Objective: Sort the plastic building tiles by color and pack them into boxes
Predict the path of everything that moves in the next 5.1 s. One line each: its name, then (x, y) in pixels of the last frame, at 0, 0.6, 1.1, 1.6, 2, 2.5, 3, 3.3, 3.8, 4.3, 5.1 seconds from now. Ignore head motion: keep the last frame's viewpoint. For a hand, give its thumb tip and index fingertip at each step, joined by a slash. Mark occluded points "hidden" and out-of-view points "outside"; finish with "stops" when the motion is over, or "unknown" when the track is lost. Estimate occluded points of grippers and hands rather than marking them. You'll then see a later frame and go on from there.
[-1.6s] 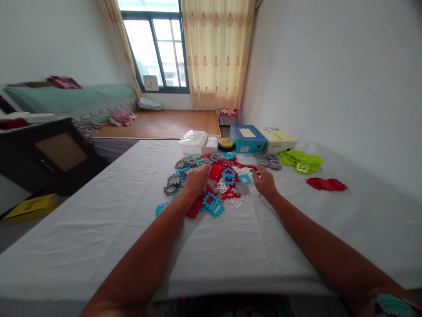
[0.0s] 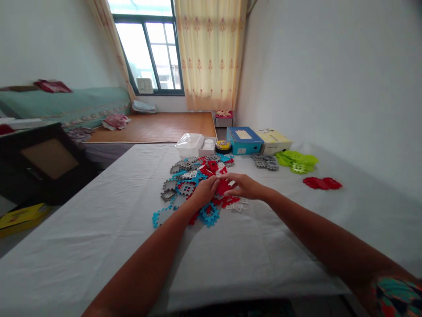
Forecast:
solid red tile: (223, 187) (333, 168) hidden hidden hidden hidden hidden hidden hidden hidden hidden
red tile: hidden hidden hidden hidden (229, 187) (272, 165) hidden hidden hidden hidden hidden
blue square frame tile: hidden hidden hidden hidden hidden hidden hidden hidden (199, 186) (199, 185) (225, 182)
blue toothed frame tile: (218, 181) (218, 188) (218, 188) (209, 188) (224, 188) (221, 188) (212, 190) (212, 190) (212, 190) (212, 190) hidden
left hand: (219, 180)/(219, 186) (216, 173)/(217, 172) (208, 175)/(209, 173) (209, 184)/(214, 182) (223, 185)/(228, 179) (219, 186)/(223, 180) (207, 178)/(209, 177) (200, 183)/(204, 183) (193, 192)/(202, 186) (195, 189)/(202, 182) (224, 184)/(222, 180)
right hand: (225, 192)/(219, 180) (326, 167)/(333, 168) (312, 170)/(312, 164) (233, 186)/(228, 184) (230, 187)/(223, 181) (260, 172)/(260, 166) unknown

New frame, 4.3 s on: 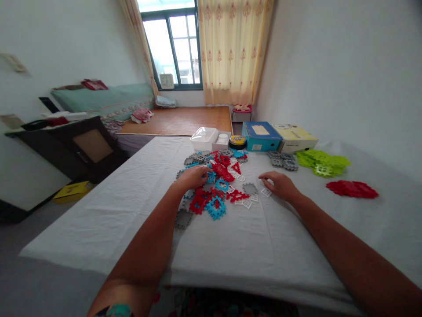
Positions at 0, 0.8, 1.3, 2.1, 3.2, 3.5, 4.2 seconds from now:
blue square frame tile: (210, 178) (237, 176) (266, 171) (309, 190) stops
left hand: (206, 181)/(212, 175) (233, 179)/(232, 175) (239, 181)/(237, 177) (232, 177)/(231, 175) stops
right hand: (264, 181)/(259, 179) (246, 187)/(243, 173) (260, 182)/(260, 171) (298, 191)/(307, 187) (325, 181)/(325, 182) (321, 180)/(322, 181) (296, 191)/(295, 185)

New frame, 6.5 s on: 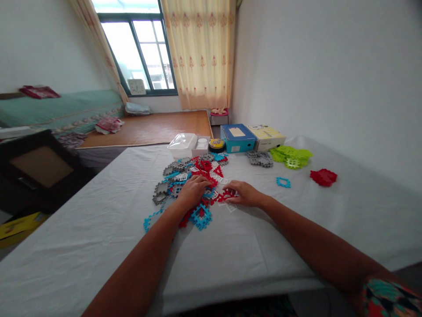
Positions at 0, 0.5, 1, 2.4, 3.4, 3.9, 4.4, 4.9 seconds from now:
red openwork tile: (228, 195) (287, 160) (322, 171) hidden hidden hidden hidden hidden
red tile with white window: hidden hidden hidden (233, 171) (307, 180) (345, 185) stops
red tile with white window: hidden hidden hidden (217, 186) (216, 185) (227, 194) (265, 187) (337, 191)
left hand: (206, 188)/(213, 186) (207, 189)/(208, 186) (207, 187)/(208, 187) (213, 186)/(215, 177) (214, 183)/(213, 182) (223, 193)/(223, 193) (224, 195)/(226, 193) (218, 189)/(220, 188)
right hand: (227, 201)/(223, 192) (276, 164)/(278, 160) (315, 163)/(316, 164) (231, 179)/(237, 167) unknown

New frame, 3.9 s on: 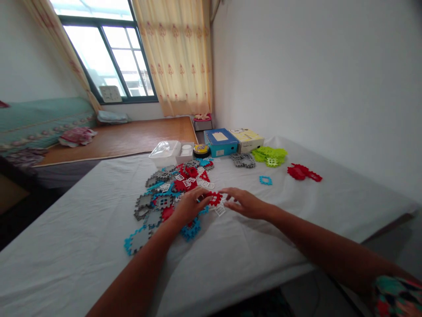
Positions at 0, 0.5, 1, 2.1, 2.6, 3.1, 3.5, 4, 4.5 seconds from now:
red tile with white window: (214, 199) (249, 187) (310, 183) stops
red toothed tile: hidden hidden hidden (192, 185) (191, 183) (207, 173) (275, 166) (316, 172) hidden
solid red tile: hidden hidden hidden hidden hidden hidden (177, 183) (187, 181) (244, 193)
left hand: (211, 198)/(210, 198) (211, 200)/(214, 198) (205, 195)/(208, 193) (171, 182)/(169, 187) (173, 182)/(171, 187) (172, 181)/(171, 187) (172, 181)/(171, 185) (183, 177)/(181, 182) (240, 187)/(239, 197)
right hand: (227, 203)/(220, 193) (252, 186)/(250, 182) (316, 182)/(317, 180) (198, 189)/(193, 187) (192, 188)/(190, 177) (213, 179)/(207, 170) (278, 171)/(279, 168) (307, 169)/(308, 168) (242, 206)/(235, 187)

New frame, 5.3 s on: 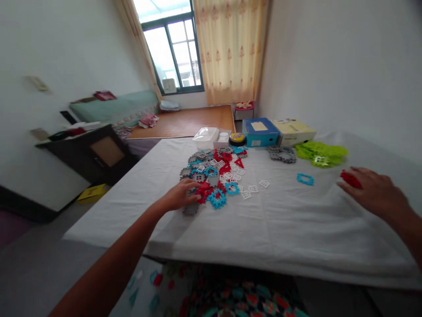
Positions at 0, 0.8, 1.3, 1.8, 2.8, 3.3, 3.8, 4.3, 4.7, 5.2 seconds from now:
red toothed frame tile: (203, 190) (229, 179) (275, 171) (378, 174) hidden hidden hidden hidden hidden hidden
solid red tile: hidden hidden hidden (209, 181) (271, 184) (359, 181) hidden hidden hidden hidden
red triangular tile: hidden hidden hidden hidden hidden hidden hidden (226, 181) (255, 182) (285, 186)
left hand: (200, 196)/(203, 187) (230, 179)/(230, 170) (211, 181)/(213, 179) (209, 180)/(207, 179) (268, 187)/(267, 186) (225, 193)/(223, 183) (229, 188)/(224, 184) (218, 185)/(222, 177) (251, 178)/(252, 173) (283, 182)/(280, 179)

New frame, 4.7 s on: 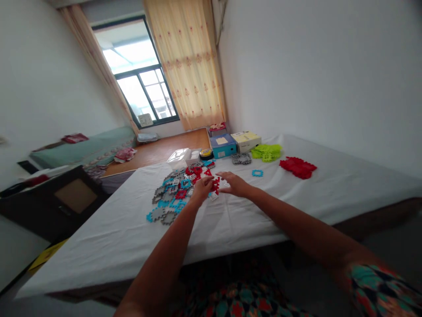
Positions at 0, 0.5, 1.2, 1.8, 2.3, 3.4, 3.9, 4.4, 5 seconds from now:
red triangular tile: (216, 184) (238, 182) hidden hidden hidden (241, 179) (238, 179) (245, 181) (257, 162)
red tile with white insert: hidden hidden hidden (196, 173) (201, 173) (249, 178) (249, 178) (291, 161) hidden
left hand: (212, 182)/(214, 178) (236, 179)/(236, 178) (224, 180)/(227, 176) (196, 186)/(202, 181) (203, 179)/(204, 169) (240, 174)/(236, 170) (246, 185)/(242, 174) (245, 183)/(243, 177) (242, 178)/(239, 173)
right hand: (220, 191)/(215, 178) (243, 181)/(239, 178) (246, 175)/(243, 171) (252, 178)/(247, 177) (250, 179)/(245, 178) (253, 184)/(246, 174) (252, 185)/(245, 175) (296, 162)/(296, 158) (265, 160)/(262, 159)

